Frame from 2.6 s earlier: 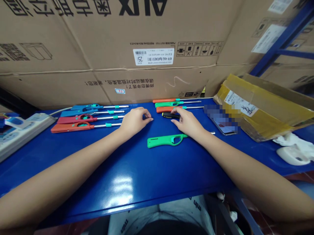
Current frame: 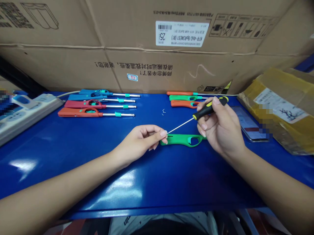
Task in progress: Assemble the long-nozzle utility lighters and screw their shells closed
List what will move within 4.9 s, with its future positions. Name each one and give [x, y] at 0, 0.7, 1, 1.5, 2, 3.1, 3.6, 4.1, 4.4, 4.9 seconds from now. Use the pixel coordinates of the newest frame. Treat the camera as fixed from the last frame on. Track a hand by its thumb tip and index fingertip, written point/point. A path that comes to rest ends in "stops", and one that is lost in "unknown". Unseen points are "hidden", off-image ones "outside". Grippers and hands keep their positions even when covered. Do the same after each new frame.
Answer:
black and yellow screwdriver: [200, 114] [203, 112] [201, 113] [199, 113] [202, 114] [202, 119] [203, 120] [202, 121] [202, 122] [207, 112]
small silver screw: [166, 134] [167, 132] [167, 132] [166, 132] [168, 134] [172, 145] [173, 149] [173, 149] [173, 149] [171, 135]
left hand: [170, 131]/[167, 142] [170, 132]/[167, 142] [170, 132]/[166, 142] [171, 133]/[166, 143] [171, 137]/[167, 144] [174, 148]/[171, 149] [174, 152]/[172, 152] [174, 152]/[172, 153] [173, 152]/[172, 153] [167, 146]/[171, 133]
right hand: [213, 97]/[207, 105] [218, 95]/[212, 103] [215, 97]/[209, 105] [214, 101]/[209, 104] [219, 99]/[212, 102] [219, 101]/[212, 105] [217, 103]/[210, 106] [217, 106]/[210, 106] [217, 107]/[210, 107] [225, 94]/[216, 96]

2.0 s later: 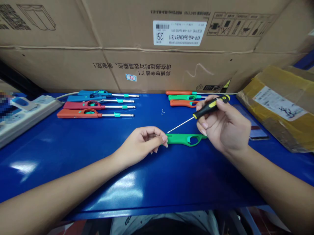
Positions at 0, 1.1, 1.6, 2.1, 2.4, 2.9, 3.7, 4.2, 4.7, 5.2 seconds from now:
green utility lighter: [187, 139] [187, 139] [187, 139] [187, 139] [187, 139] [187, 139] [195, 152] stops
black and yellow screwdriver: [200, 113] [201, 118] [201, 120] [201, 121] [201, 121] [205, 112] [199, 134] [198, 136] [196, 137] [195, 137]
small silver screw: [167, 134] [171, 145] [172, 148] [172, 149] [172, 149] [170, 135] [174, 155] stops
left hand: [170, 137]/[166, 144] [173, 148]/[170, 149] [173, 151]/[172, 152] [173, 152]/[172, 153] [173, 152]/[172, 152] [166, 146]/[170, 133] [179, 165]/[178, 151] stops
right hand: [217, 98]/[210, 102] [217, 100]/[210, 104] [216, 102]/[209, 105] [215, 105]/[208, 105] [215, 106]/[209, 106] [223, 93]/[214, 96] [204, 122]/[197, 115] [201, 128]/[194, 118] [198, 133]/[192, 122] [199, 130]/[191, 111]

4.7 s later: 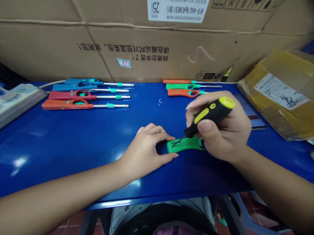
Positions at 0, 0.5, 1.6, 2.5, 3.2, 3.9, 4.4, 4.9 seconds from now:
black and yellow screwdriver: [196, 125] [195, 126] [197, 125] [187, 127] [194, 124] [196, 128] [193, 126] [192, 127]
right hand: [199, 121]/[192, 108] [200, 117]/[191, 95] [199, 121]/[191, 103] [175, 136]/[178, 119] [182, 136]/[181, 99] [184, 145]/[179, 117] [194, 136]/[171, 110] [185, 137]/[177, 121]

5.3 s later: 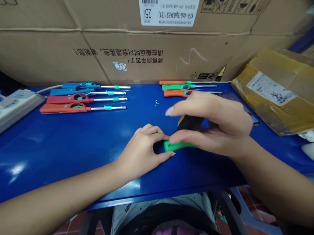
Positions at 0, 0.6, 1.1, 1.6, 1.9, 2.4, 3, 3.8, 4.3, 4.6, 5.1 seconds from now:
green utility lighter: [183, 145] [185, 143] [185, 145] [187, 142] [187, 142] [179, 146] [184, 143] [187, 138] [188, 137] [187, 136] [177, 144]
left hand: [174, 151]/[172, 141] [174, 152]/[172, 141] [174, 152]/[171, 142] [174, 152]/[171, 142] [174, 152]/[172, 142] [174, 152]/[171, 143] [174, 152]/[170, 142] [172, 149]/[166, 146] [171, 150]/[165, 146] [170, 150]/[167, 144] [170, 150]/[166, 143]
right hand: [173, 135]/[167, 117] [178, 129]/[169, 114] [173, 131]/[168, 113] [182, 129]/[160, 113] [183, 129]/[159, 110] [172, 137]/[167, 122] [179, 133]/[160, 120] [168, 148]/[157, 126] [170, 147]/[162, 135] [168, 145]/[165, 124] [174, 133]/[163, 113]

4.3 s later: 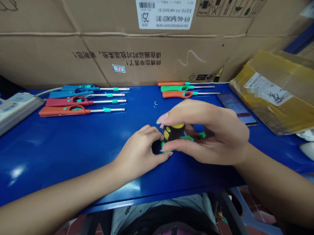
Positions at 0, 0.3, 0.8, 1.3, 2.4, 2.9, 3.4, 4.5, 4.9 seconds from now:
green utility lighter: [186, 138] [185, 137] [176, 145] [155, 134] [157, 123] [157, 120] [158, 119] [155, 123] [155, 124]
black and yellow screwdriver: [172, 133] [173, 130] hidden hidden [163, 120] stops
left hand: [170, 151]/[164, 147] [169, 151]/[166, 145] [169, 151]/[165, 144] [138, 142]/[140, 130] [152, 130]/[150, 124] [151, 129]/[150, 118] [151, 130]/[151, 118] [153, 130]/[151, 125] [154, 130]/[151, 126]
right hand: [167, 148]/[159, 136] [166, 146]/[161, 126] [171, 134]/[160, 116] unknown

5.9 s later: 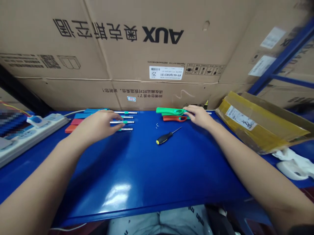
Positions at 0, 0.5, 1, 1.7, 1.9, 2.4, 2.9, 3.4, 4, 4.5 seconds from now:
black and yellow screwdriver: [168, 136] [168, 136] [167, 135] [167, 128] stops
orange lighter shell half (cover): [71, 129] [93, 130] [130, 155] [170, 157] [166, 149] [157, 143] stops
orange lighter shell half (base): hidden hidden hidden hidden [160, 166] [159, 172] [159, 163] [166, 163] [168, 161] [169, 163]
metal lighter nozzle with teal trigger assembly: [125, 129] [119, 129] [157, 155] [166, 159] [169, 159] [175, 161] [175, 158] [172, 146] [172, 143] [171, 139]
clear lighter fuel tank: hidden hidden hidden hidden [150, 170] [154, 176] [155, 164] [157, 163] [158, 164] [158, 156]
left hand: [123, 125]/[122, 123] [102, 130]/[103, 130] [135, 157]/[137, 159] [169, 163]/[175, 154] [160, 152]/[164, 147] [160, 181]/[155, 170] [160, 166]/[161, 161] [162, 167]/[163, 161] [165, 167]/[165, 156] [162, 157]/[159, 157]
right hand: [185, 113]/[180, 112] [180, 118]/[175, 110] [171, 135]/[167, 133] [181, 160]/[175, 155] [178, 158]/[179, 157] [175, 163]/[176, 166] [173, 165]/[176, 163] [173, 153]/[173, 153] [175, 143]/[176, 142] [176, 145]/[179, 146]

